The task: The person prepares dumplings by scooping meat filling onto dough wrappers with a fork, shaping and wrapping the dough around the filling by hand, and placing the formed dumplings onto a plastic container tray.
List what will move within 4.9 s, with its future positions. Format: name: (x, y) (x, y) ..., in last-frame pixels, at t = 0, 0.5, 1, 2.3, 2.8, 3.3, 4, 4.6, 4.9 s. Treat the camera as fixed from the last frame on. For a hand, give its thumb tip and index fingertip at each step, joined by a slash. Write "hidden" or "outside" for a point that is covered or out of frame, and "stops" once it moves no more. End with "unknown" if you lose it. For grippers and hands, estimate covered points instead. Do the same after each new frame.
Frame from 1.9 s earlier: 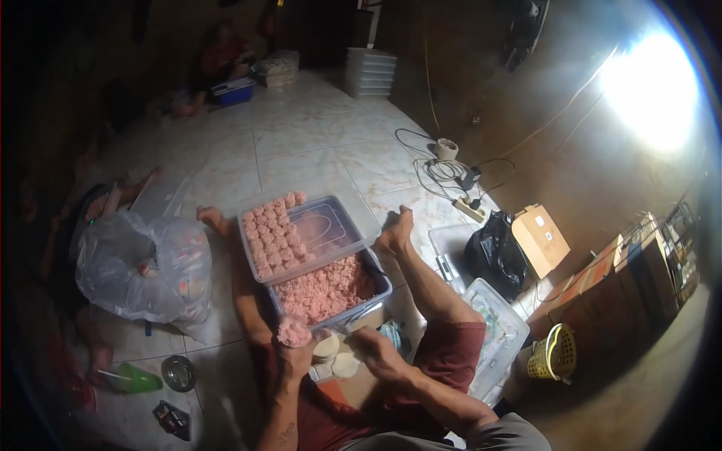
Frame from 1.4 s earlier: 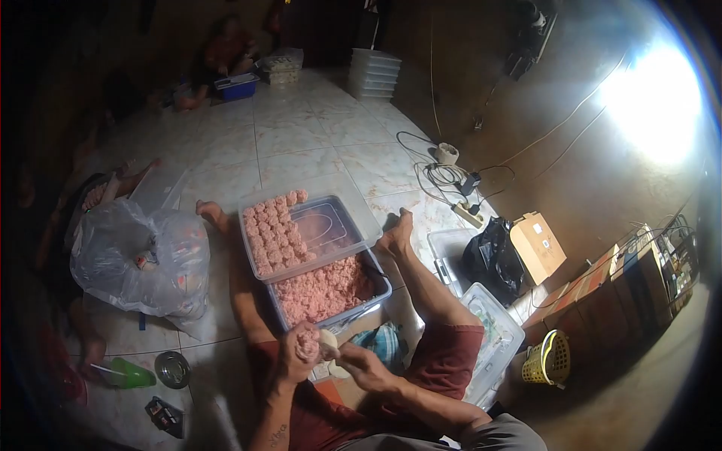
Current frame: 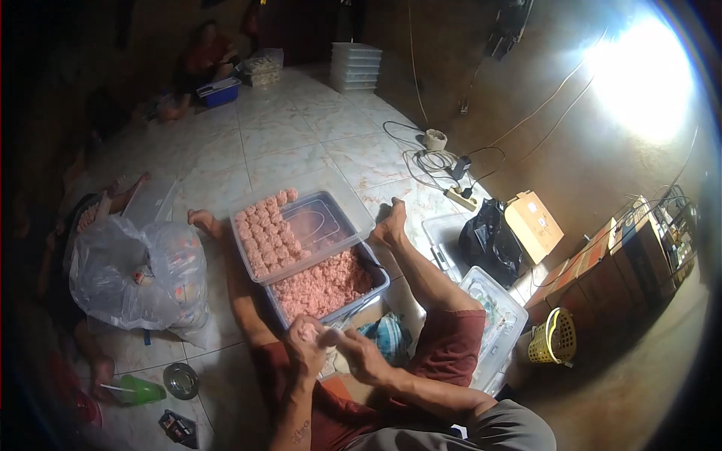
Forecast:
metal fork: (328, 333) (331, 335) (352, 315) (333, 332) (350, 326) (340, 337) (296, 293) (316, 332) (332, 330)
open-topped meat dumpling: (307, 331) (300, 331) (288, 349) (311, 339) (310, 337) (313, 334) (280, 364) (293, 340) (303, 335)
left hand: (340, 334)/(317, 330) (315, 332)/(308, 324) (315, 356)/(306, 342) (337, 352)/(325, 330) (328, 340)/(318, 333) (333, 328)/(316, 327) (304, 364)/(291, 356) (313, 334)/(301, 332) (329, 338)/(313, 326)
right hand: (343, 349)/(334, 344) (358, 341)/(350, 335) (357, 324)/(358, 328) (358, 335)/(353, 331) (372, 340)/(367, 336) (359, 340)/(357, 337) (304, 291)/(308, 292) (333, 334)/(333, 331) (355, 339)/(357, 335)

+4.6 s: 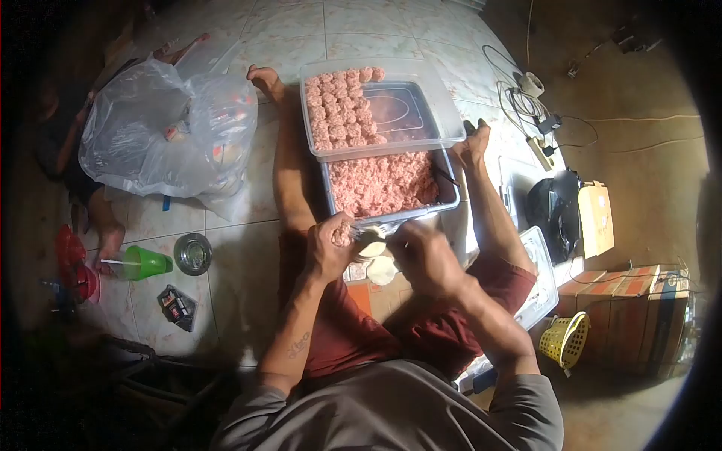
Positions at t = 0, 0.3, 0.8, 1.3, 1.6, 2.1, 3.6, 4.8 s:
metal fork: (375, 235) (397, 239) (407, 239) (414, 233) (401, 212) (380, 181) hidden hidden
open-topped meat dumpling: (342, 236) (355, 233) (341, 242) (342, 242) (354, 220) (396, 87) (366, 82) (366, 82)
left hand: (369, 236)/(355, 229) (386, 246)/(371, 226) (374, 247)/(360, 238) (371, 253)/(359, 238) (379, 239)/(361, 212) (304, 200)/(309, 189) (387, 270)/(383, 257) (391, 275)/(388, 275)
right hand: (397, 245)/(398, 241) (421, 260)/(426, 256) (430, 264)/(434, 255) (431, 255)/(431, 248) (392, 211)/(390, 188) (395, 82)/(404, 70) (388, 196)/(386, 190) (411, 175)/(420, 174)

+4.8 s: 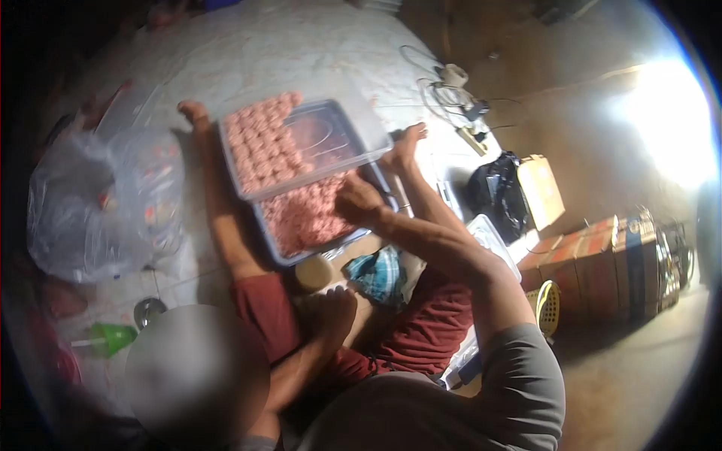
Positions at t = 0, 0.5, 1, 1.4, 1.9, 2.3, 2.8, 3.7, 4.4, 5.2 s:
metal fork: hidden (341, 213) (390, 212) (380, 215) (365, 219) (317, 284) (315, 223) (315, 259) (310, 285) (332, 272)
round dumpling wrapper / meat dumpling: hidden hidden (341, 296) (325, 318) (307, 266) (286, 270) (305, 293) (296, 263) (284, 271) (286, 272)
left hand: (346, 299)/(344, 299) (337, 295)/(336, 296) (347, 288)/(353, 277) (328, 311)/(327, 299) (254, 257)/(300, 244) (237, 265)/(289, 233) (259, 280)/(296, 275) (243, 252)/(299, 235) (244, 262)/(284, 239) (260, 255)/(288, 238)
right hand: (344, 195)/(353, 192) (350, 212)/(349, 207) (383, 219)/(385, 218) (341, 204)/(347, 204) (369, 217)/(367, 216) (331, 283)/(325, 279) (331, 211)/(332, 213) (348, 256)/(335, 248) (340, 291)/(318, 279) (355, 283)/(349, 276)

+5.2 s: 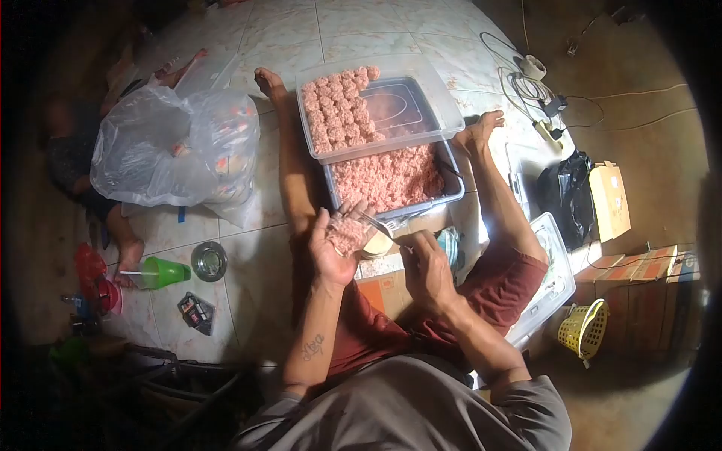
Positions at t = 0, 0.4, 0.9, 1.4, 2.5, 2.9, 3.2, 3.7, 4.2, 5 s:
metal fork: (384, 230) (384, 238) (439, 229) (396, 236) (388, 245) (391, 209) (404, 236) (404, 238) (391, 248) (401, 248)
round dumpling wrapper / meat dumpling: (346, 235) (355, 240) (344, 237) (366, 242) (366, 242) (369, 252) (357, 228) (354, 227) (360, 234) (349, 234)
left hand: (321, 210)/(351, 199) (355, 228)/(352, 199) (315, 218)/(351, 211) (325, 216)/(378, 212) (336, 211)/(373, 216) (374, 249)/(379, 230) (382, 235)/(370, 227) (378, 240)/(362, 225) (393, 243)/(378, 227) (383, 249)/(362, 222)
right hand: (407, 251)/(403, 242) (403, 254)/(396, 243) (456, 248)/(448, 236) (424, 251)/(409, 234) (412, 255)/(402, 244) (389, 239)/(383, 232) (407, 246)/(396, 245) (411, 250)/(402, 248) (396, 259)/(389, 253) (408, 264)/(400, 260)

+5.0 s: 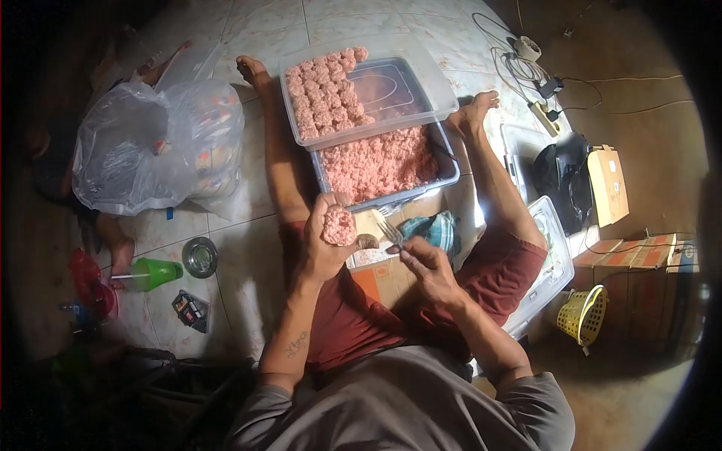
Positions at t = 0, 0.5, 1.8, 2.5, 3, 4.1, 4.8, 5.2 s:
metal fork: (395, 237) (397, 243) (404, 235) (398, 245) (388, 248) (403, 214) (380, 249) (391, 233)
round dumpling wrapper / meat dumpling: (338, 225) (329, 224) (356, 237) (367, 242) (372, 240) (355, 250) (363, 243) (352, 245)
left hand: (375, 239)/(352, 211) (365, 243)/(345, 215) (378, 253)/(368, 240) (396, 245)/(385, 234) (388, 251)/(383, 233) (385, 270)/(375, 244) (385, 255)/(377, 237) (388, 250)/(375, 234)
right hand: (402, 253)/(393, 249) (400, 263)/(392, 256) (414, 247)/(415, 243) (421, 250)/(423, 249) (410, 258)/(409, 256) (408, 224)/(406, 231) (406, 259)/(406, 258) (418, 251)/(420, 250)

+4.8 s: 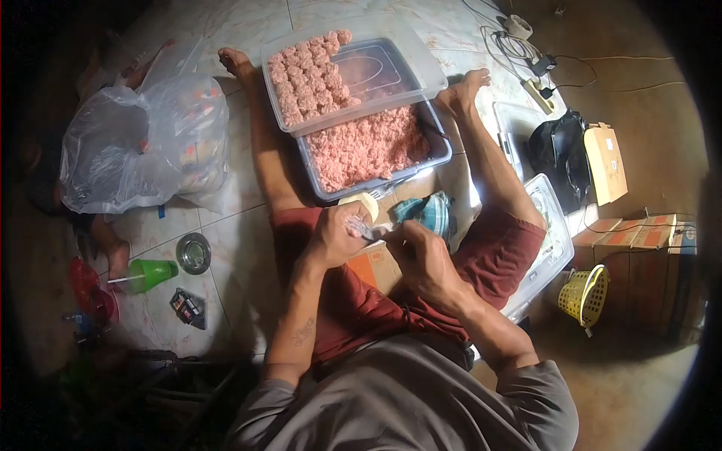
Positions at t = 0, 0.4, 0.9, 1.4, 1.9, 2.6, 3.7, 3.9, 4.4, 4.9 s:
metal fork: (371, 233) (382, 216) (395, 210) (387, 172) (377, 132) (388, 145) (352, 152) (353, 152) (356, 153) (359, 153)
round dumpling wrapper / meat dumpling: (353, 228) (342, 231) (336, 226) (358, 177) (344, 44) stops
left hand: (376, 239)/(368, 221) (379, 234)/(365, 218) (369, 233)/(358, 212) (358, 198)/(354, 165) (266, 201)/(294, 175) (339, 209)/(340, 215) (363, 224)/(352, 216) (363, 225)/(357, 220) (359, 219)/(357, 215) (357, 215)/(351, 214)
right hand: (398, 242)/(398, 241) (410, 233)/(412, 232) (412, 225)/(413, 228) (359, 181)/(357, 155) (346, 36)/(354, 23) (399, 133)/(406, 130) (361, 144)/(365, 147) (345, 153)/(349, 155) (354, 164)/(351, 166) (374, 151)/(374, 152)

